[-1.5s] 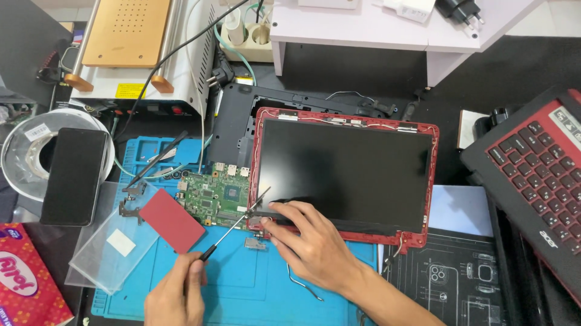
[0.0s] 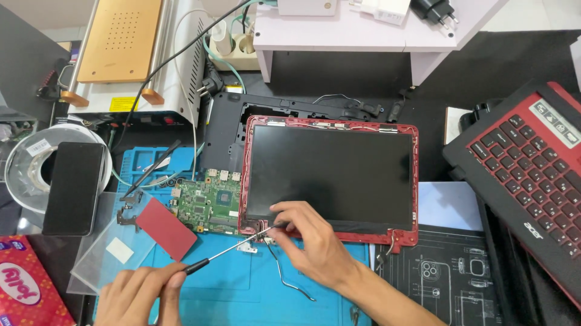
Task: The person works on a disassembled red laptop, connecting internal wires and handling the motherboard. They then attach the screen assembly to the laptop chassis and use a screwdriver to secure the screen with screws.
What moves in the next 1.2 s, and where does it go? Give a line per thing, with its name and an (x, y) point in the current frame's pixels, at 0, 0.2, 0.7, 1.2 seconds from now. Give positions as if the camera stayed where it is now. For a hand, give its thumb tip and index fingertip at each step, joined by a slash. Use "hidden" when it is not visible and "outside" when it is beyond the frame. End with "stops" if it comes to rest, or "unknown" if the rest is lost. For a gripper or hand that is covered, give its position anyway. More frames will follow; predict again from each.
black-handled screwdriver: (214, 257) (218, 259) (221, 257) (228, 257)
left hand: (182, 272)/(179, 267) (186, 272)/(188, 269) (189, 268)/(194, 275) (199, 267)/(200, 272)
right hand: (271, 238)/(278, 224) (278, 232)/(279, 218) (287, 223)/(288, 218) (277, 237)/(275, 230)

